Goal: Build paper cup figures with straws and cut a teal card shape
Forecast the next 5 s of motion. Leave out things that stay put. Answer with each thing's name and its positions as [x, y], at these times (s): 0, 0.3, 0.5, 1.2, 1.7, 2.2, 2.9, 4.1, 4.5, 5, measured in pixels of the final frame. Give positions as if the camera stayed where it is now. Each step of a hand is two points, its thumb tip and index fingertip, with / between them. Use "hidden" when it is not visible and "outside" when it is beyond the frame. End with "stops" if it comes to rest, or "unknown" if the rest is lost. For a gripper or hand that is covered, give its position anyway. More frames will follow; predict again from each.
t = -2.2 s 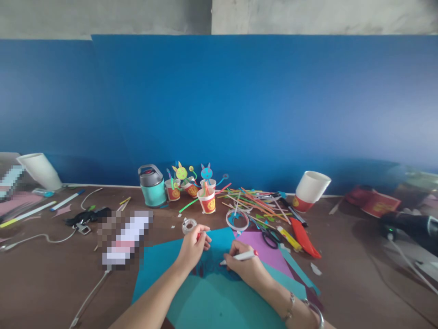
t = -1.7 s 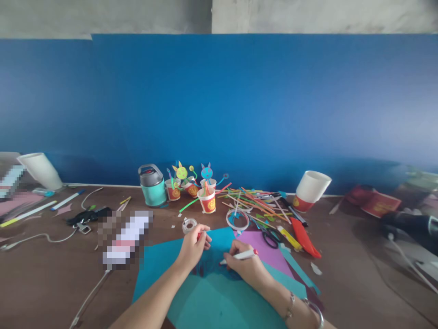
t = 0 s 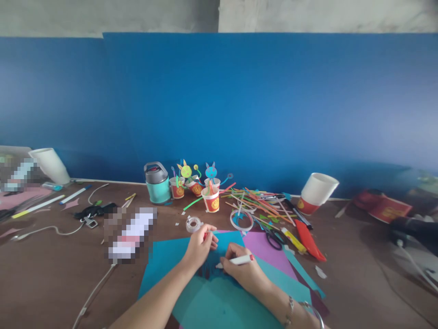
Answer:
white marker with red end: [237, 261] [237, 262] [238, 262] [238, 261] [238, 262] [238, 262] [238, 261] [246, 252] [247, 257] [247, 258]
right hand: [222, 259]/[228, 265] [222, 261]/[228, 266] [223, 262]/[229, 266] [225, 259]/[231, 264] [224, 261]/[230, 266] [224, 260]/[229, 265] [223, 259]/[229, 265] [232, 248]/[237, 256] [234, 254]/[239, 259] [234, 256]/[239, 261]

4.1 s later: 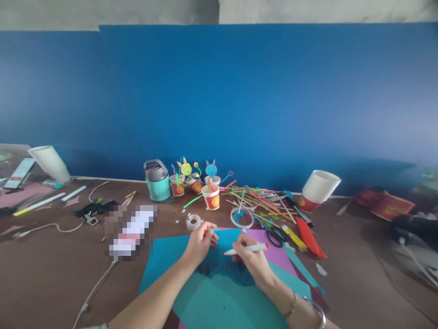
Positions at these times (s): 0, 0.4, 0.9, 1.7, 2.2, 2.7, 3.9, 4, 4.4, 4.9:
white marker with red end: [246, 249] [248, 254] [247, 255] [246, 256] [246, 257] [247, 255] [248, 253] [251, 248] [260, 241] [248, 242]
red marker cap: [206, 233] [206, 232] [205, 232] [205, 232] [205, 233] [206, 232] [206, 233] [205, 232] [203, 233] [222, 242]
left hand: [215, 230]/[217, 229] [215, 229]/[216, 229] [215, 229]/[216, 229] [214, 230]/[216, 229] [214, 230]/[216, 228] [215, 230]/[216, 229] [217, 229]/[217, 228] [217, 228]/[217, 227] [206, 221]/[211, 217] [222, 243]/[229, 242]
right hand: [233, 245]/[237, 253] [234, 251]/[240, 256] [234, 253]/[239, 258] [233, 255]/[237, 259] [235, 256]/[239, 260] [235, 253]/[240, 257] [236, 252]/[241, 256] [238, 244]/[244, 251] [245, 230]/[252, 245] [242, 241]/[235, 241]

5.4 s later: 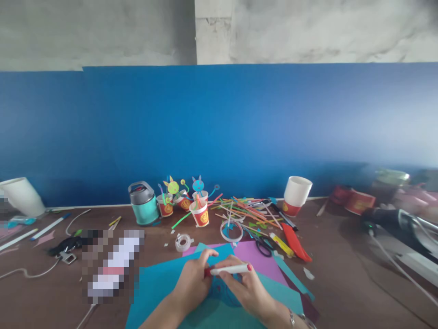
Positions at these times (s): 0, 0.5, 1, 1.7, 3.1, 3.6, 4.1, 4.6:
white marker with red end: [231, 270] [232, 268] [229, 242] [226, 245] hidden hidden hidden hidden
red marker cap: [209, 272] [214, 272] [216, 235] [210, 242] hidden hidden hidden hidden
black-handled scissors: [261, 246] [261, 246] [261, 246] [260, 243] [245, 244] [238, 265] stops
teal card with red drawing: [218, 285] [218, 285] [218, 285] [223, 283] [198, 241] [180, 234] [180, 235] [185, 234]
left hand: [209, 275]/[219, 260] [212, 274]/[219, 261] [207, 259]/[204, 241] [211, 260]/[210, 239] [206, 259]/[206, 278] [193, 243]/[189, 248] [193, 242]/[189, 247] [196, 242]/[191, 250]
right hand: [222, 270]/[215, 270] [220, 271]/[213, 274] [225, 244]/[223, 235] [267, 248]/[259, 239] [236, 248]/[239, 237] [235, 279]/[232, 271] [230, 278]/[230, 272] [231, 282]/[232, 277]

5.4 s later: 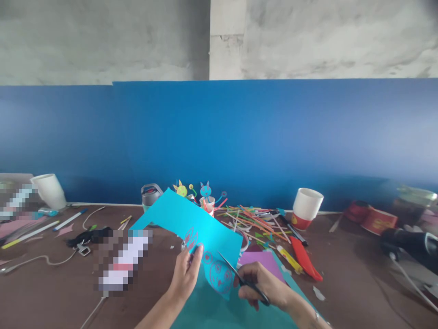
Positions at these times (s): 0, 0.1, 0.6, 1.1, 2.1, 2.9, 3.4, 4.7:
black-handled scissors: [241, 277] [240, 278] [240, 282] [239, 283] [237, 282] [236, 283] stops
teal card with red drawing: [199, 237] [199, 237] [201, 236] [203, 238] [205, 240] [208, 240] stops
left hand: [203, 248]/[195, 265] [202, 247]/[195, 266] [201, 249]/[194, 269] [203, 251]/[189, 273] [205, 250]/[193, 273] [210, 255]/[197, 277] [212, 255]/[199, 278] [212, 255]/[212, 271]
right hand: [237, 296]/[236, 291] [237, 298]/[236, 293] [238, 304]/[237, 297] [236, 303]/[241, 301] [232, 299]/[246, 304] [231, 304]/[231, 302] [234, 297]/[229, 302] [229, 299]/[225, 301]

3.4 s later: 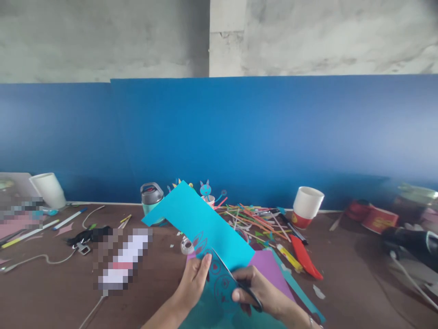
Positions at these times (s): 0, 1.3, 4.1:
black-handled scissors: [234, 281] [232, 283] [246, 278]
teal card with red drawing: [208, 239] [208, 241] [218, 259]
left hand: [211, 254]/[198, 277] [212, 254]/[211, 270] [225, 273]/[217, 292]
right hand: [233, 296]/[228, 300] [229, 298]/[224, 300] [246, 290]/[244, 297]

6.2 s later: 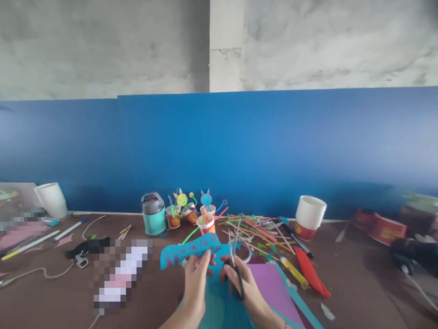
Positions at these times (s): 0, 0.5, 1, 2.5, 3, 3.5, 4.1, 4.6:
teal card with red drawing: [195, 249] [202, 257] [202, 273] [204, 274] [203, 275] [202, 270] [200, 265] [197, 272]
left hand: [212, 249]/[209, 262] [223, 254]/[223, 272] [222, 260]/[223, 258] [224, 265]/[227, 259] [221, 259]/[228, 261] unknown
right hand: [224, 265]/[220, 263] [221, 269]/[223, 275] [223, 270]/[223, 277] [225, 268]/[226, 269] stops

